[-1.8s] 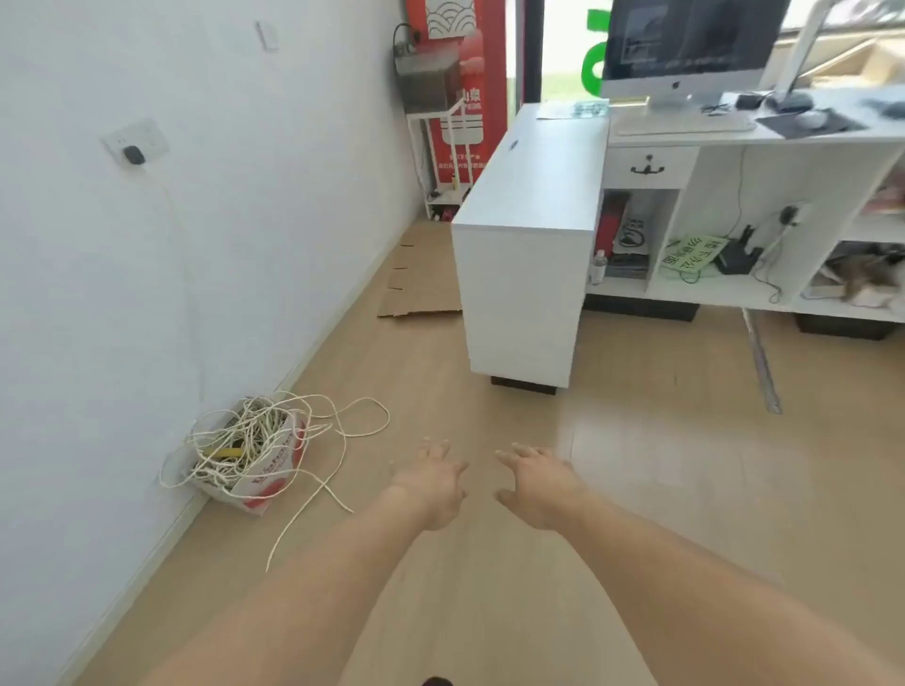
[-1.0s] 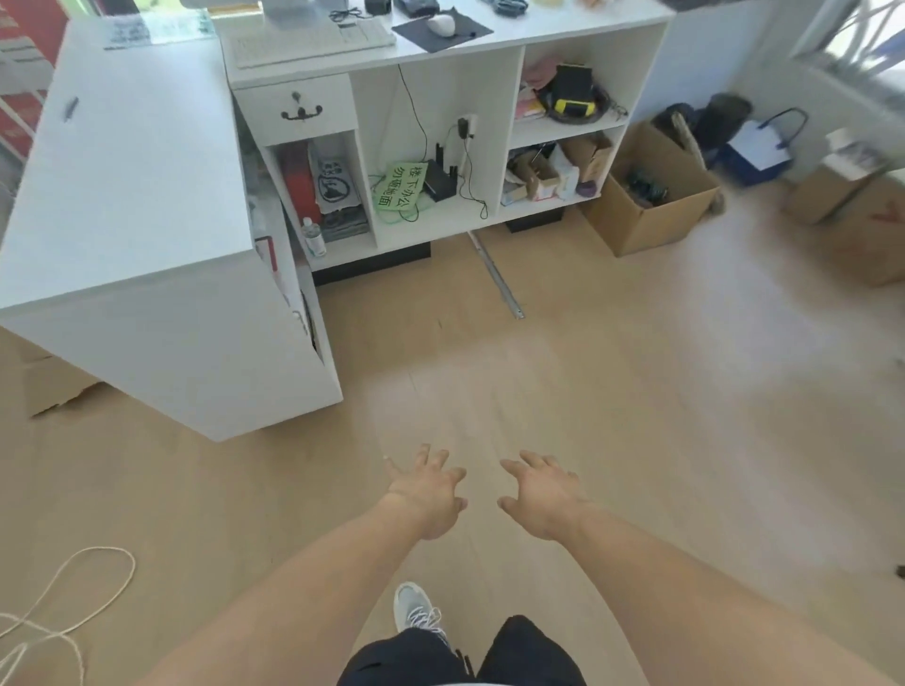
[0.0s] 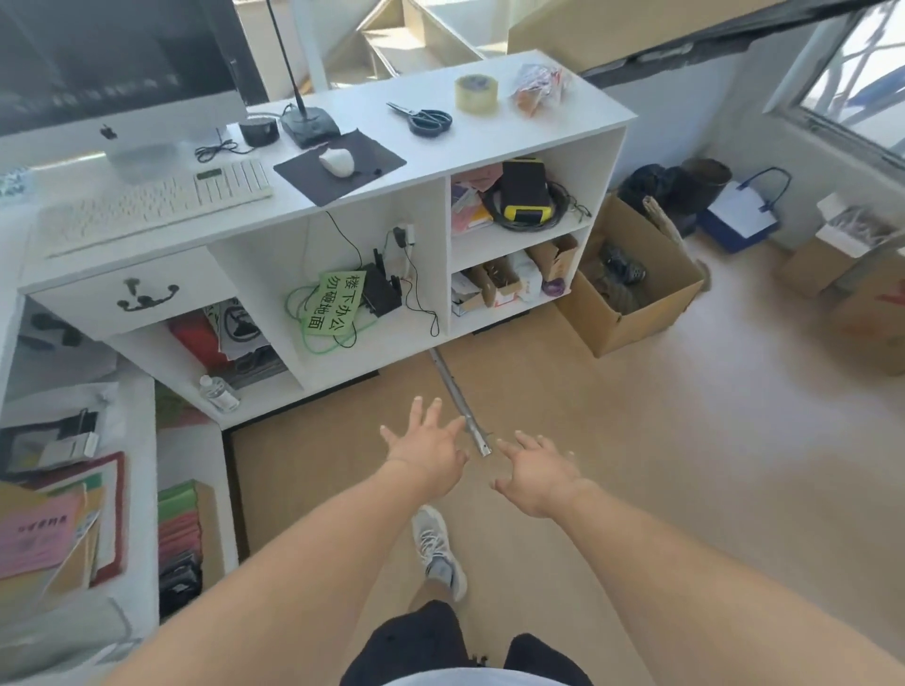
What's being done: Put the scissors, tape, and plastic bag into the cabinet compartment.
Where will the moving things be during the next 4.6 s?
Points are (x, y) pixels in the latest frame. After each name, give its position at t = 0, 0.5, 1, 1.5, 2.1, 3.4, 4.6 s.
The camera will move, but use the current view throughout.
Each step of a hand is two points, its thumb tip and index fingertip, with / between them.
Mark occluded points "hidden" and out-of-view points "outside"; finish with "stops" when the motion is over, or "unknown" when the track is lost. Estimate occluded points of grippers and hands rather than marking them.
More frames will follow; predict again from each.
blue-handled scissors: (423, 120) (423, 120) (423, 120) (423, 120) (419, 116) (515, 226) (457, 208)
left hand: (465, 446)/(459, 414) (442, 264)/(438, 253) (454, 161)/(442, 150) (428, 128)/(409, 121) (420, 124)/(416, 132) (520, 220)/(503, 209) (483, 247)/(468, 227)
right hand: (492, 476)/(499, 436) (469, 284)/(477, 265) (467, 152)/(461, 144) (439, 113)/(433, 110) (436, 126)/(435, 118) (535, 233)/(528, 228) (465, 213)/(467, 204)

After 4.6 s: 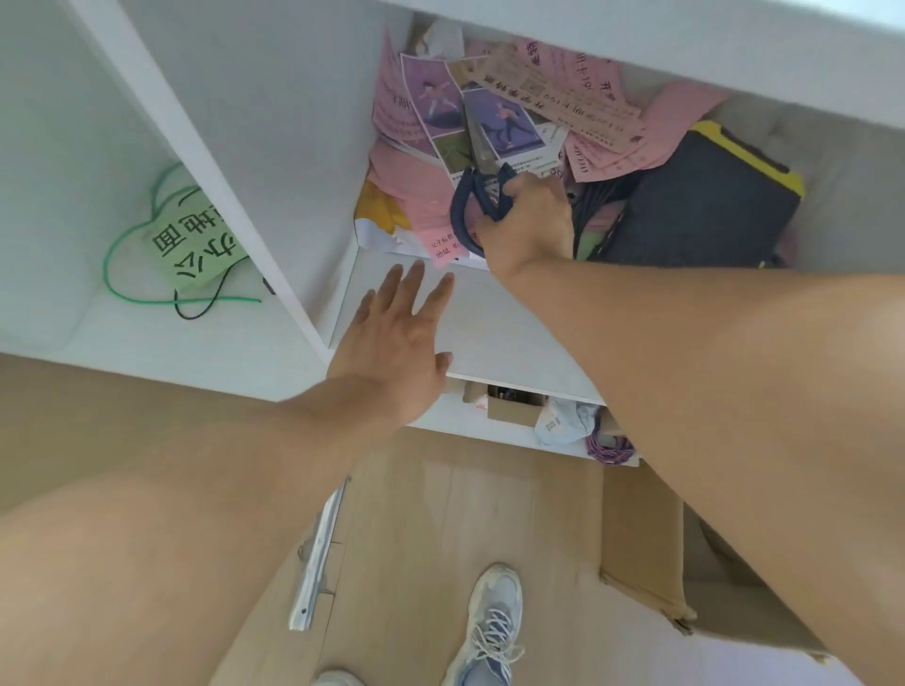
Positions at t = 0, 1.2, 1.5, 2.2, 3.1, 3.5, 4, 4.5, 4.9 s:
blue-handled scissors: (484, 184) hidden hidden hidden (531, 205) stops
roll of clear tape: outside outside outside hidden (743, 471) (647, 296) (640, 174) (666, 177) (666, 177)
right hand: (480, 213)/(508, 189) outside outside unknown

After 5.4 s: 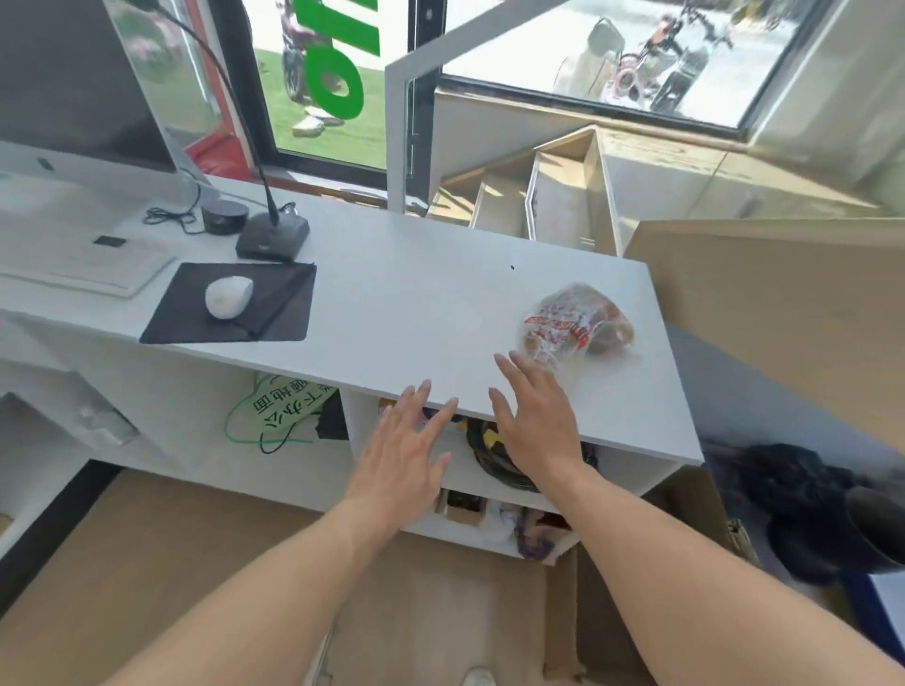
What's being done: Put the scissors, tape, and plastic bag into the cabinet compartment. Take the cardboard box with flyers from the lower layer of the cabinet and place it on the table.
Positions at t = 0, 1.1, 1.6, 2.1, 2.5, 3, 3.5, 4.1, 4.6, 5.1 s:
clear plastic bag with red print: (575, 325) (547, 350) (419, 425) (424, 516) (508, 436) (514, 427) (548, 407) (525, 445) (525, 445) hidden
left hand: (450, 443)/(451, 385) (454, 442)/(443, 384) (379, 507)/(371, 441) (387, 582)/(391, 510) (447, 512)/(453, 462) (466, 494)/(465, 452) (456, 495)/(457, 453) (393, 564)/(381, 514) outside outside
right hand: (496, 391)/(501, 355) (547, 371)/(525, 346) (424, 457)/(411, 441) (434, 527)/(428, 509) (519, 458)/(512, 437) (501, 445)/(499, 428) (546, 417)/(538, 410) (455, 529)/(457, 499) outside outside

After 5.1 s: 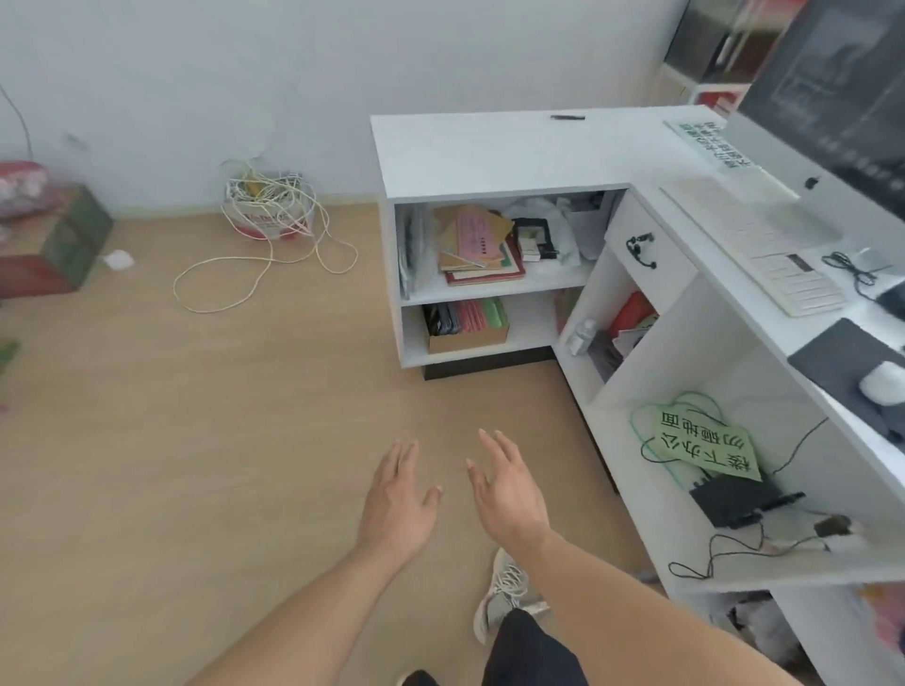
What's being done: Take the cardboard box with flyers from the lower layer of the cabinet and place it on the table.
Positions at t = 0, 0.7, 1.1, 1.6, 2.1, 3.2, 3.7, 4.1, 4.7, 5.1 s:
cardboard box of colored flyers: (465, 322) (465, 322) (465, 322) (465, 322) (465, 322) (470, 325) (467, 328) (475, 345) (559, 365) (664, 349)
left hand: (434, 478)/(406, 437) (501, 355)/(478, 330) (496, 322)/(479, 301) (487, 335)/(473, 318) (471, 351)/(461, 330) (446, 334)/(439, 325) (428, 338)/(424, 337) (437, 360)/(429, 342) (490, 344)/(500, 333) (580, 302)/(595, 277)
right hand: (473, 460)/(482, 431) (539, 333)/(544, 324) (525, 310)/(530, 303) (506, 339)/(512, 336) (487, 346)/(484, 326) (506, 319)/(509, 310) (510, 322)/(508, 321) (518, 339)/(517, 325) (635, 377)/(638, 362) (781, 402)/(803, 372)

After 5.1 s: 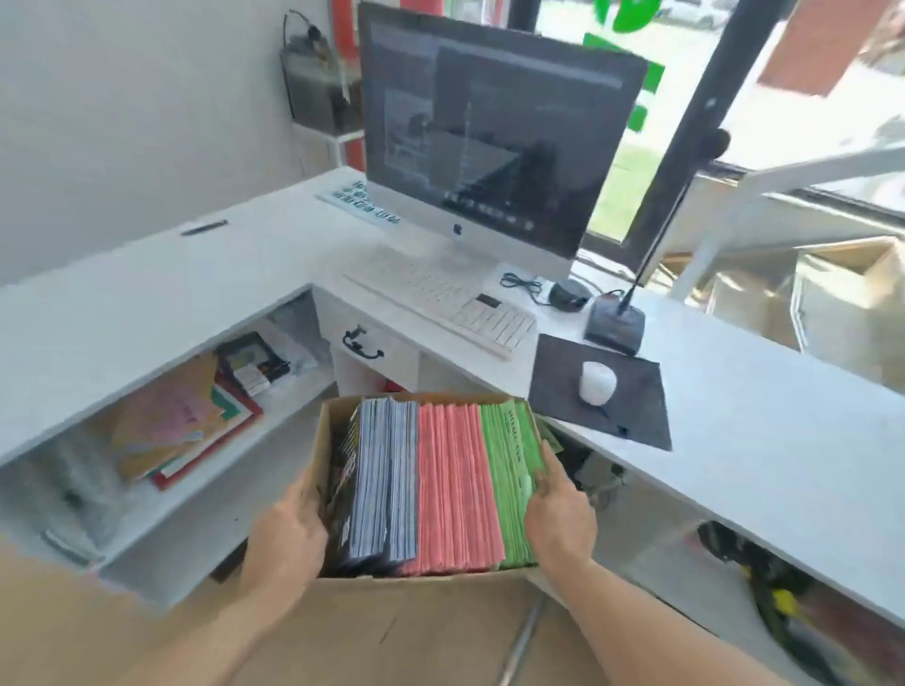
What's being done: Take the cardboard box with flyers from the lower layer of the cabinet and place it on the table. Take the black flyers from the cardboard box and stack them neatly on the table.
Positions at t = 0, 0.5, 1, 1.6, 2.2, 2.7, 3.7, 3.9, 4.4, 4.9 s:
cardboard box of colored flyers: (431, 488) (709, 540) (847, 468) (774, 386) (753, 360) (763, 350) stops
stack of black flyers: hidden hidden hidden hidden hidden hidden hidden hidden (797, 381) outside
left hand: (310, 509)/(313, 461) (577, 525)/(577, 466) (726, 430)/(729, 400) (805, 377)/(780, 344) (829, 369)/(790, 334) (801, 374)/(786, 332) (777, 379)/(783, 363) (776, 380)/(784, 364) (789, 378)/(784, 381) outside
right hand: (551, 485)/(548, 439) (876, 560)/(857, 504) outside (832, 328)/(809, 307) (804, 307)/(772, 283) (819, 362)/(808, 355) (813, 396)/(813, 375) (817, 395)/(813, 384) (822, 402)/(812, 386) outside

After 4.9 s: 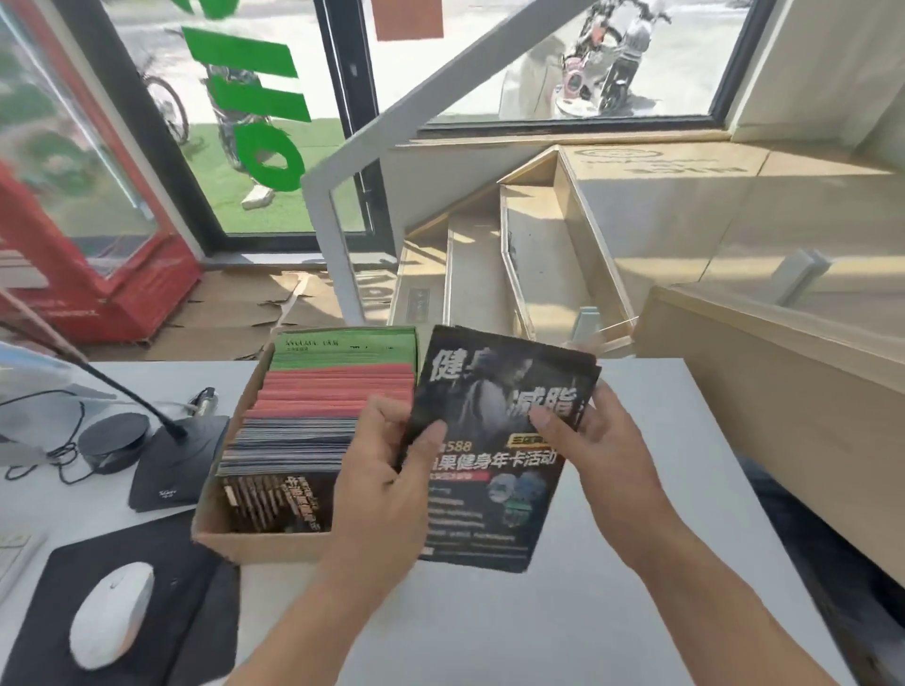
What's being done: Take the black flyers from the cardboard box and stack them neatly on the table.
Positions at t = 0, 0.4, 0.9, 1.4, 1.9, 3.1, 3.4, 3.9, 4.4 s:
stack of black flyers: (495, 448) (588, 470) (599, 465) (617, 435) (657, 402) (665, 403) stops
left hand: (440, 423)/(428, 434) (553, 472)/(540, 442) (568, 466)/(555, 450) (574, 432)/(559, 405) (640, 444)/(617, 388) (656, 452)/(622, 389) (606, 413)/(585, 364) (324, 474)/(312, 432) (331, 508)/(308, 456)
right hand: (533, 411)/(544, 375) (608, 457)/(598, 441) (615, 467)/(615, 457) (637, 419)/(637, 402) (677, 392)/(703, 364) (639, 372)/(649, 351) (617, 357)/(602, 326) (371, 500)/(359, 459) (380, 507)/(365, 477)

